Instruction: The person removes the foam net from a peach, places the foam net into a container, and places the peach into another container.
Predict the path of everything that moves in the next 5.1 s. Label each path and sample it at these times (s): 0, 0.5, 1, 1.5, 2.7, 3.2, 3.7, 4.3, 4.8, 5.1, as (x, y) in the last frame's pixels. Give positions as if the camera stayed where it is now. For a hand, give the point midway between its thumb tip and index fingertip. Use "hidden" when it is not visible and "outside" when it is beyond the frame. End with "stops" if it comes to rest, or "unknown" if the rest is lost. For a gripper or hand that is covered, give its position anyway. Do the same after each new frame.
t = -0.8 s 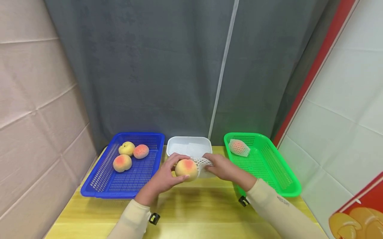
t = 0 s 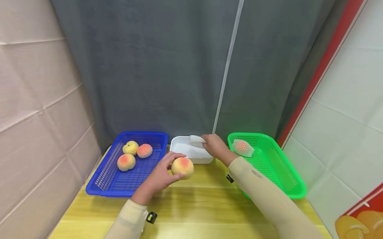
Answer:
yellow peach with red blush: (183, 168) (181, 168) (182, 167) (182, 166) (180, 165) (180, 165) (180, 167) (182, 169) (171, 165) (160, 159)
white foam net: (197, 141) (190, 134) (187, 137) (185, 144) (184, 149) hidden hidden hidden hidden hidden
left hand: (186, 167) (184, 166) (184, 166) (185, 165) (182, 164) (182, 164) (183, 166) (184, 171) (173, 166) (161, 159)
right hand: (201, 144) (195, 136) (193, 139) (192, 146) (189, 149) (191, 145) (200, 158) (208, 171) (209, 174) (210, 174)

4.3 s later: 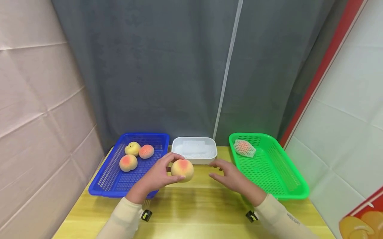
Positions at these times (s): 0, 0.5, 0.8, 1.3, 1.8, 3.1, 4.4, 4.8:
yellow peach with red blush: (183, 170) (172, 165) (161, 159) (150, 151) (145, 148) (146, 161) stops
left hand: (185, 171) (174, 167) (162, 160) (149, 150) (145, 147) (147, 162) (147, 160) (150, 152)
right hand: (209, 171) (209, 175) (211, 174) (213, 175) (213, 176) (212, 179) stops

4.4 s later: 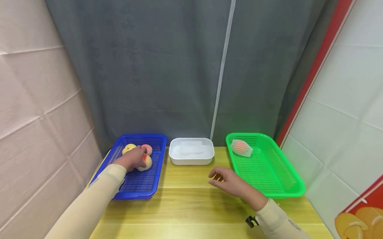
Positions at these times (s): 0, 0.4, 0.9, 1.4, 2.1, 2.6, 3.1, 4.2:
left hand: (144, 161) (147, 154) (165, 154) (190, 176) (199, 185) (216, 180) (243, 184) (256, 190)
right hand: (209, 182) (209, 181) (210, 180) (209, 180) (210, 181) (226, 170) (244, 162) (243, 143)

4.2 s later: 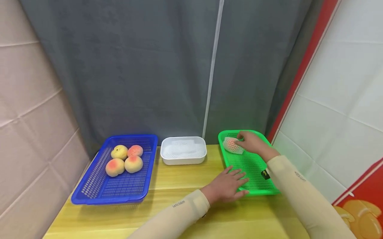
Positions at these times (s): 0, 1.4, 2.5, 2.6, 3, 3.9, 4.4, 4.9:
pink-orange peach: (233, 145) (230, 144) (234, 142) (233, 144) (228, 147) (208, 162) (195, 168) (190, 173)
white foam net: (233, 145) (228, 144) (231, 142) (231, 144) (227, 147) (205, 162) (193, 169) (188, 173)
left hand: (249, 188) (250, 190) (248, 191) (247, 190) (229, 180) (184, 167) (177, 167) (175, 167)
right hand: (236, 141) (230, 145) (232, 144) (232, 145) (227, 149) (205, 165) (193, 172) (187, 177)

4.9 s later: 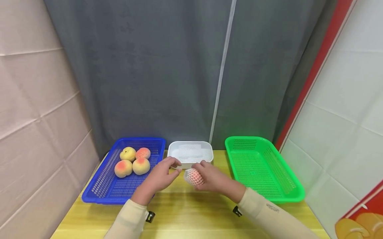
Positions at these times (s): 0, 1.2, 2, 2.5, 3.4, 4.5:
pink-orange peach: (196, 177) (193, 188) (196, 188) (196, 188) (196, 180) (198, 173)
white foam net: (194, 177) (191, 188) (195, 188) (195, 188) (195, 180) (198, 173)
right hand: (193, 181) (190, 191) (201, 178) (199, 186) (195, 182) (196, 175)

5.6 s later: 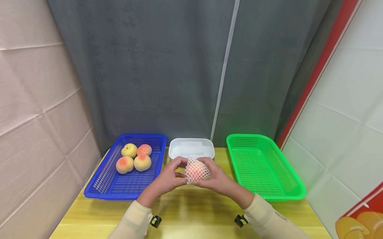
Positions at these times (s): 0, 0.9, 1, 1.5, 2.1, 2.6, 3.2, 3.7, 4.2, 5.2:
pink-orange peach: (196, 171) (193, 172) (191, 172) (186, 171) (183, 170) (180, 170) (179, 170) (178, 170) (177, 170) (174, 169)
white foam net: (197, 171) (197, 172) (197, 172) (200, 171) (199, 161) (191, 144) (179, 137) (179, 147) (180, 151) (183, 152)
left hand: (189, 174) (191, 174) (191, 173) (190, 170) (186, 169) (182, 169) (181, 168) (181, 168) (180, 168) (176, 167)
right hand: (193, 174) (191, 176) (192, 176) (199, 176) (205, 161) (197, 143) (187, 137) (183, 149) (182, 155) (185, 150)

